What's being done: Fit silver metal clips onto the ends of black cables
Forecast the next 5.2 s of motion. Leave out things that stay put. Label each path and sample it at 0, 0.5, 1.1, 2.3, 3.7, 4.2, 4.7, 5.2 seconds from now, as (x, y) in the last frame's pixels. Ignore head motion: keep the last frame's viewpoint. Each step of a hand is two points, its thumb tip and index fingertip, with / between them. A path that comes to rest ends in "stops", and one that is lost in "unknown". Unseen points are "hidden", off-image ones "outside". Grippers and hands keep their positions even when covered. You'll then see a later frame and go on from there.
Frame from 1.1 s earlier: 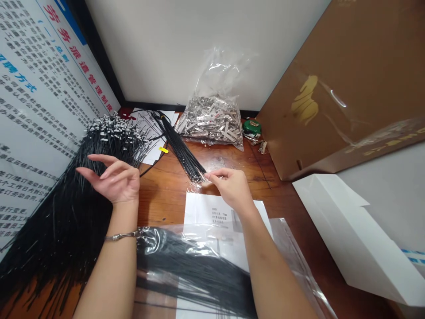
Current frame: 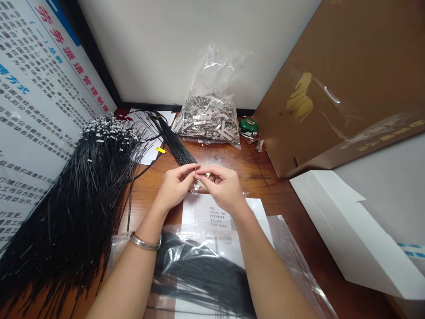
thin black cable: (197, 174) (219, 173) (191, 181) (176, 240) (172, 233) stops
left hand: (197, 173)/(201, 168) (196, 170)/(197, 165) (169, 155)/(173, 145) (204, 174)/(200, 174) (200, 171)/(199, 172) (200, 170)/(198, 171) (201, 171)/(199, 170) (202, 170)/(193, 170)
right hand: (197, 176)/(194, 175) (249, 164)/(244, 175) (247, 159)/(243, 169) (216, 164)/(215, 162) (204, 164)/(205, 167) (200, 172)/(204, 169) (200, 170)/(200, 167) (202, 166)/(207, 168)

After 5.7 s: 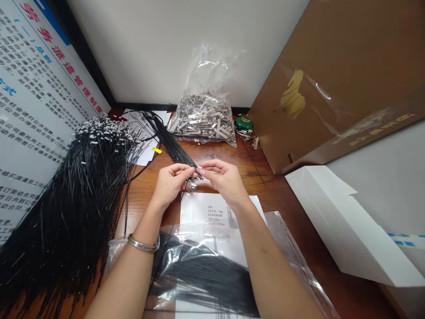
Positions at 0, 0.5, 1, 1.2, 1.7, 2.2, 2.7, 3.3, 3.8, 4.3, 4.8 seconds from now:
thin black cable: (172, 234) (172, 232) (172, 234) (173, 236) (176, 238) (191, 243) (189, 243) (187, 244) (184, 244) (181, 245) (179, 245)
left hand: (197, 169)/(194, 171) (198, 170)/(197, 172) (202, 175)/(200, 180) (201, 174)/(203, 179) (205, 180)/(204, 183) (204, 176)/(199, 181) (203, 175)/(201, 178) (201, 171)/(201, 176) (202, 172)/(201, 176) (201, 173)/(196, 180) (201, 176)/(199, 179)

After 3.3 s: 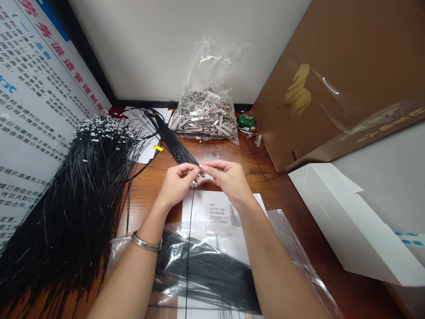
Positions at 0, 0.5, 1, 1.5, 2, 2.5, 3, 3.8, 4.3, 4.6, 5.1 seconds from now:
thin black cable: (189, 241) (186, 242) (182, 242) (181, 243) (180, 242) (177, 242) (177, 242) (177, 241) (175, 240) stops

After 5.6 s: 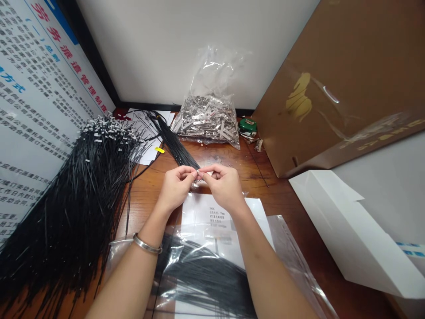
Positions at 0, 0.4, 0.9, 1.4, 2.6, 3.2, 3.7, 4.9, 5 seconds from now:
thin black cable: (171, 243) (170, 243) (178, 238) (186, 225) (73, 204) hidden hidden hidden hidden
thin black cable: hidden hidden hidden hidden hidden (200, 244) (175, 266) (184, 248) (185, 248)
small silver metal clip: (198, 172) (200, 169) (221, 157) hidden hidden hidden hidden hidden hidden
left hand: (199, 174)/(198, 177) (200, 172)/(199, 174) (209, 181)/(208, 181) (134, 135)/(138, 128) (96, 160)/(92, 159) (193, 165)/(195, 170) (193, 180)/(193, 182) (197, 187)/(196, 188) (196, 186)/(195, 187)
right hand: (201, 174)/(199, 174) (204, 168)/(202, 168) (210, 164)/(213, 165) (378, 158)/(378, 152) (265, 160)/(263, 170) (197, 313)/(197, 318) (214, 204)/(214, 201) (202, 189)/(198, 191) (201, 187)/(199, 190)

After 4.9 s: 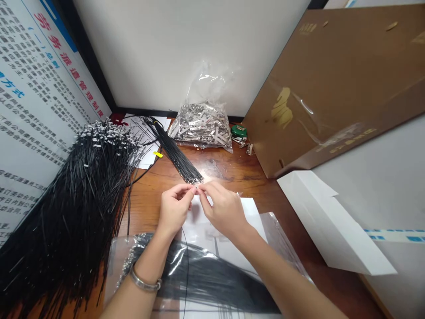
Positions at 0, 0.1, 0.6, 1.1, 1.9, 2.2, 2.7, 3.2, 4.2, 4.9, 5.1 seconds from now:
thin black cable: (187, 248) (188, 249) (187, 244) (198, 248) (196, 250) (194, 250) (187, 252) (181, 255) stops
small silver metal clip: (197, 187) (196, 187) (194, 185) (196, 186) (199, 187) (201, 188) (202, 190) (202, 194) (202, 194) (205, 196) (206, 196)
left hand: (198, 189)/(197, 190) (197, 189)/(195, 190) (197, 187)/(196, 188) (198, 189)/(201, 191) (197, 189)/(200, 188) (199, 192)/(202, 195) (200, 197)/(202, 203) (205, 201)/(201, 211) (205, 202)/(205, 212) stops
right hand: (202, 191)/(198, 193) (201, 189)/(199, 193) (199, 190)/(190, 186) (200, 191)/(192, 188) (203, 188)/(199, 191) (204, 188)/(206, 196) (204, 191)/(213, 202) (202, 197)/(212, 206) (203, 193)/(215, 206) (207, 201)/(213, 208) (207, 204)/(213, 210)

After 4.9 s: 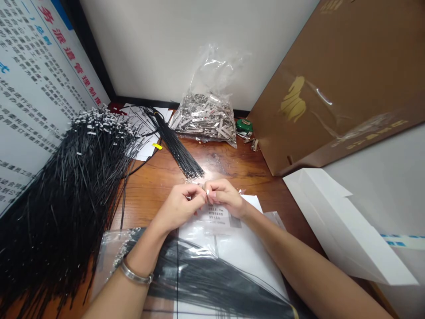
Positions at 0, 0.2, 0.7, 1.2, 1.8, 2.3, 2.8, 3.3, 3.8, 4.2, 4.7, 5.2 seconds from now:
thin black cable: (178, 252) (178, 252) (180, 254) (184, 249) (187, 248) (188, 248) (191, 250) (195, 248) (210, 250) stops
small silver metal clip: (205, 190) (206, 190) (205, 191) (200, 182) stops
left hand: (205, 198)/(204, 207) (205, 199)/(205, 208) (205, 198)/(204, 207) (203, 184)/(202, 186) (201, 181)/(199, 182) (201, 181)/(198, 182) (202, 182)/(199, 183) (202, 180)/(200, 182) (202, 179)/(199, 181) (202, 179)/(197, 183) (201, 181)/(194, 186) (202, 182)/(194, 188)
right hand: (207, 196)/(214, 203) (207, 198)/(214, 205) (203, 198)/(211, 203) (202, 182)/(202, 182) (205, 181)/(200, 181) (205, 182)/(201, 184) (204, 181)/(203, 185) stops

